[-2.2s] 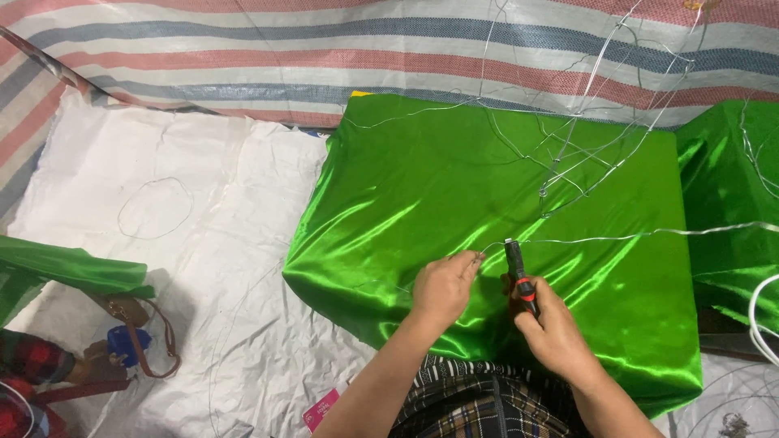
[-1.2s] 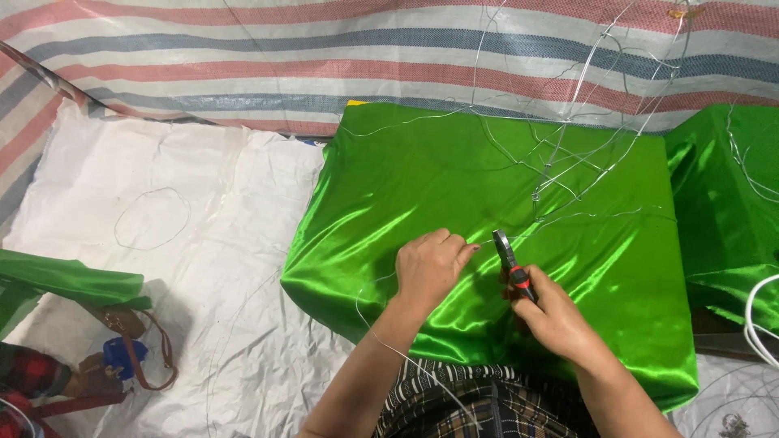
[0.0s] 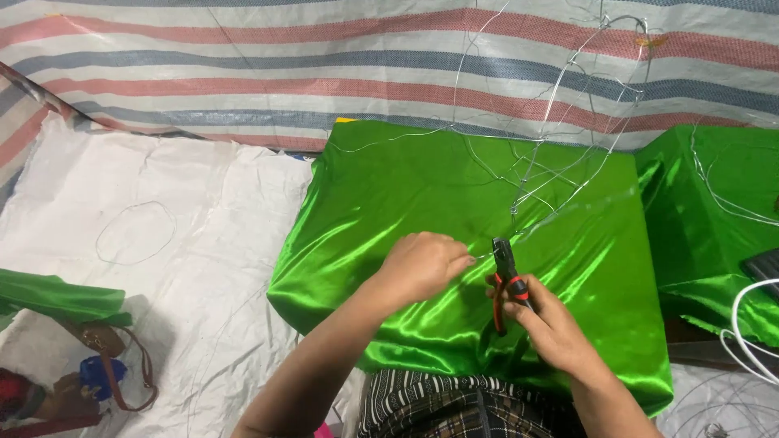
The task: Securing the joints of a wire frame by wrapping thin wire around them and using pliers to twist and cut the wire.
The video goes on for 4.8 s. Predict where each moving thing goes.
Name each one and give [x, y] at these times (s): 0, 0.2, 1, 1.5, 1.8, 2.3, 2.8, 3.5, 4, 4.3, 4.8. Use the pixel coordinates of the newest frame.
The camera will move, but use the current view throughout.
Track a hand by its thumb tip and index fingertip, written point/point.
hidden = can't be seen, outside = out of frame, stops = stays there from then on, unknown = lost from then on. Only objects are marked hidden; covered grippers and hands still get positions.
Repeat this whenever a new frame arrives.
red and black pliers: [510, 283] [503, 294] [498, 300] [499, 296] [501, 301] [499, 298] [504, 299] [497, 300] [494, 304] [495, 307] [534, 310]
long thin wire strand: [506, 243] [498, 240] [497, 249] [500, 245] [502, 252] [504, 250] [506, 252] [501, 249] [498, 248] [498, 248] [517, 258]
left hand: [472, 260]/[457, 271] [462, 261]/[453, 269] [468, 270]/[453, 292] [471, 266]/[456, 290] [473, 269]/[461, 290] [464, 266]/[452, 287] [448, 271]/[456, 290] [443, 273]/[452, 289] [445, 277]/[454, 291] [448, 285]/[457, 294] [478, 277]/[455, 298]
right hand: [509, 306]/[497, 289] [503, 316]/[494, 306] [495, 317]/[504, 318] [491, 313]/[494, 311] [498, 318]/[503, 312] [494, 316]/[502, 318] [497, 315]/[508, 320] [492, 316]/[502, 321] [487, 316]/[486, 314] [488, 317]/[484, 315] [530, 323]/[523, 320]

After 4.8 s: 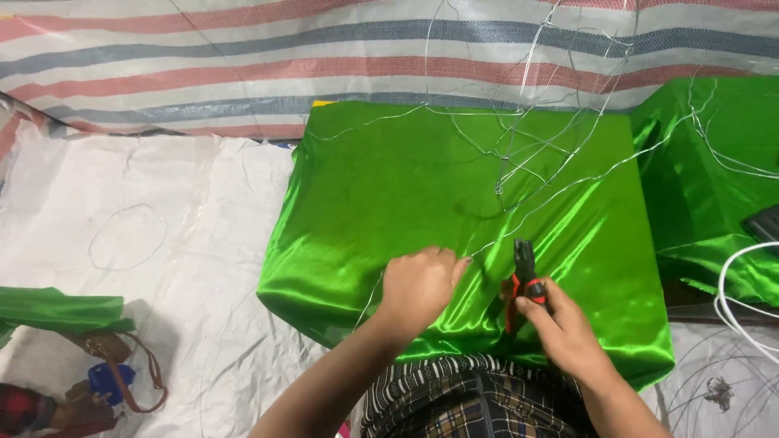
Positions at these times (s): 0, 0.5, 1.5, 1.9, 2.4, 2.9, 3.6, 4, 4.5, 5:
red and black pliers: [526, 287] [504, 281] [504, 281] [502, 282] [492, 293] [545, 271] [518, 276] [515, 280] [495, 290] [495, 292]
long thin wire strand: [505, 236] [499, 247] [496, 241] [495, 242] [484, 251] [461, 213] [449, 242] [453, 265] [470, 265] [468, 259]
left hand: [466, 259]/[444, 282] [447, 256]/[457, 268] [470, 259]/[476, 258] [482, 257]/[475, 255] [463, 263]/[464, 260] [376, 270]/[385, 272] [365, 291]/[363, 300] [366, 299]/[365, 310] [463, 272]/[467, 283] [461, 265]/[465, 272]
right hand: [523, 301]/[515, 298] [497, 299]/[507, 302] [492, 295]/[510, 300] [490, 293]/[506, 303] [483, 306]/[496, 316] [531, 286]/[537, 276] [506, 295]/[510, 283] [501, 297]/[506, 295] [487, 313]/[488, 307] [487, 311]/[489, 302]

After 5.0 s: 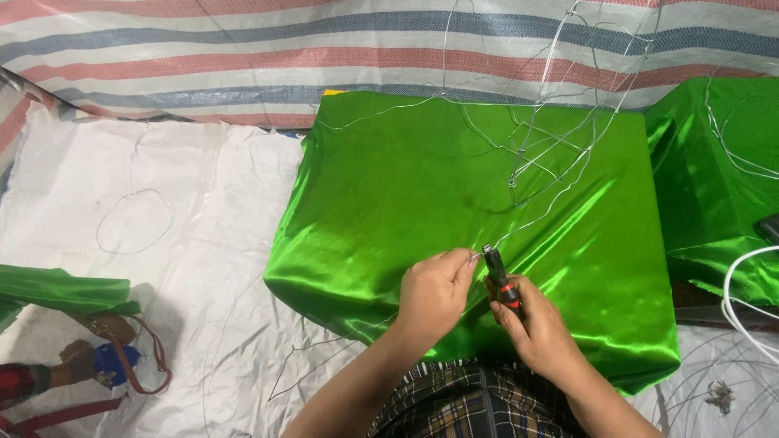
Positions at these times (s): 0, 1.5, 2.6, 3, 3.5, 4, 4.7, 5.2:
red and black pliers: [504, 288] [508, 286] [512, 299] [506, 308] [511, 306] [500, 294] stops
long thin wire strand: [478, 254] [484, 260] [482, 272] [483, 269] [485, 269] [476, 268] stops
left hand: [472, 260]/[475, 267] [473, 269]/[483, 267] [468, 278]/[477, 283] [476, 266]/[478, 268] [489, 278]/[480, 272] [470, 274]/[468, 272] [467, 274]/[465, 278] [465, 277]/[466, 279]
right hand: [495, 308]/[498, 299] [498, 301]/[506, 277] [494, 314]/[493, 285] [492, 320]/[488, 302] [497, 320]/[489, 309] [490, 314]/[490, 275] stops

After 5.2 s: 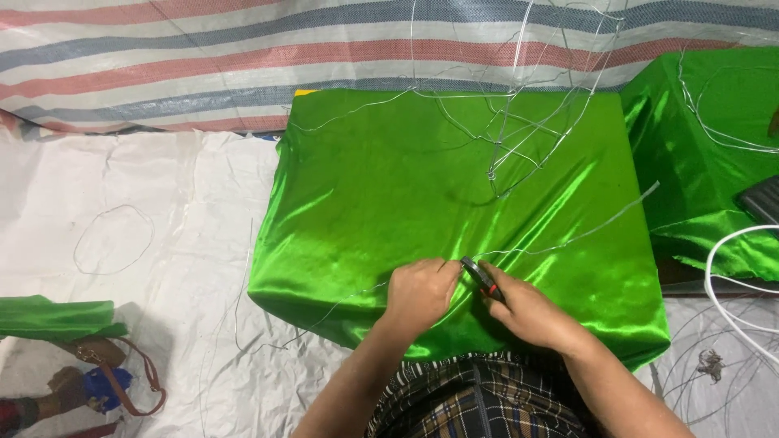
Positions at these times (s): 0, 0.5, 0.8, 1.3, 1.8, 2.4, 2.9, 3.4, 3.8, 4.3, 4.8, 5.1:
red and black pliers: [489, 287] [528, 272] [529, 284] [531, 324] [538, 301] [528, 272] [523, 235] [535, 333] stops
long thin wire strand: [463, 263] [480, 251] [472, 259] [343, 300] [399, 257] [474, 341] [406, 251] [438, 257] [425, 245] [403, 227] [407, 221] [385, 199]
left hand: [453, 273]/[454, 275] [413, 331]/[405, 296] [365, 338]/[374, 318] [255, 268]/[265, 267] [391, 254]/[401, 242] [464, 346]/[465, 341] [399, 285]/[408, 265] [442, 286]/[456, 270] [422, 266]/[429, 249] [405, 250]/[412, 239] [410, 240]/[413, 241] [385, 219]/[393, 219]
right hand: [487, 308]/[481, 269] [525, 277]/[513, 256] [522, 286]/[509, 280] [523, 315]/[502, 271] [516, 274]/[511, 243] [509, 254]/[503, 236] [505, 245]/[521, 226] [454, 244]/[435, 191] [419, 348]/[458, 333] [502, 273]/[504, 214] [489, 254]/[464, 264] [459, 247]/[450, 242]

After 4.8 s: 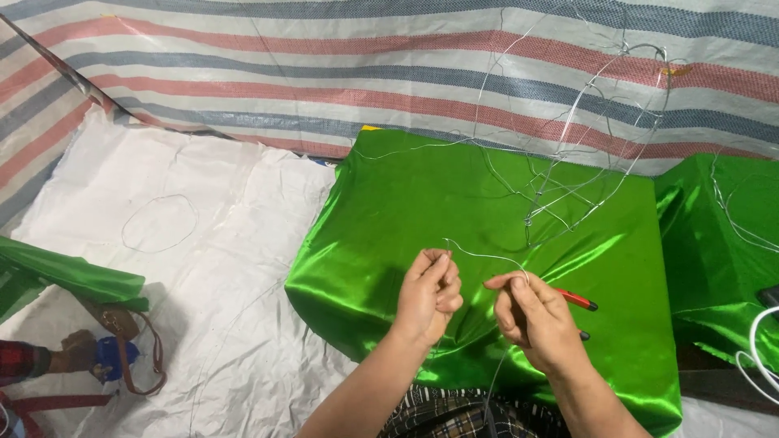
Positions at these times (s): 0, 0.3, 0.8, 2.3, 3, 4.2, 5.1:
long thin wire strand: [447, 241] [432, 218] [435, 246] [464, 311] [465, 339] [486, 374] [491, 319]
left hand: [445, 258]/[448, 260] [429, 235]/[437, 235] [439, 256]/[442, 260] [464, 288]/[457, 304] [432, 338]/[425, 353] [490, 388]/[468, 394] [492, 319]/[475, 326]
right hand: [514, 282]/[490, 288] [489, 272]/[480, 268] [489, 303]/[487, 295] [498, 356]/[505, 358] [539, 327]/[518, 325] [492, 387]/[487, 375] [517, 317]/[504, 311]

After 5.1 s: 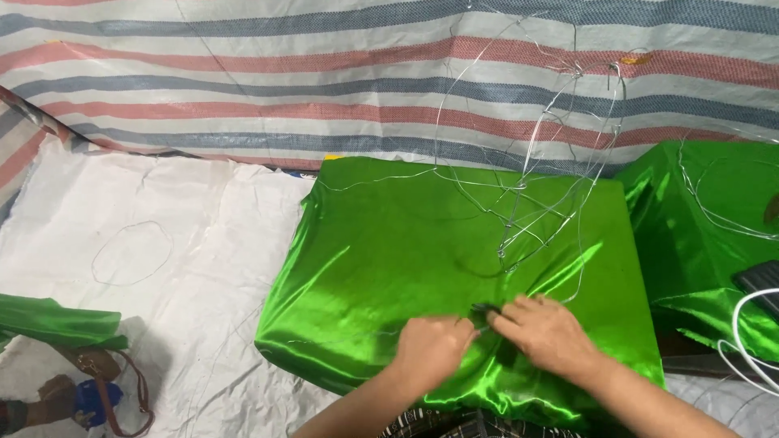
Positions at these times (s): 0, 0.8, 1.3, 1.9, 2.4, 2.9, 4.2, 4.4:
red and black pliers: [494, 315] [520, 330] [562, 325] [500, 330] [486, 322] [490, 312] [502, 319] [500, 320]
long thin wire strand: [478, 330] [480, 278] [482, 276] [481, 273] [480, 278] [477, 285] [486, 294] [483, 295]
left hand: [479, 331]/[463, 339] [469, 286]/[471, 288] [469, 285]/[470, 289] [454, 281]/[474, 271] [455, 282]/[473, 278] [464, 297]/[473, 282] [473, 306]/[480, 294] [470, 307]/[477, 296]
right hand: [505, 324]/[491, 319] [522, 347]/[521, 318] [557, 330]/[517, 303] [495, 357]/[473, 319] [483, 350]/[467, 326] [503, 349]/[495, 301] [512, 356]/[499, 325] [506, 355]/[505, 314]

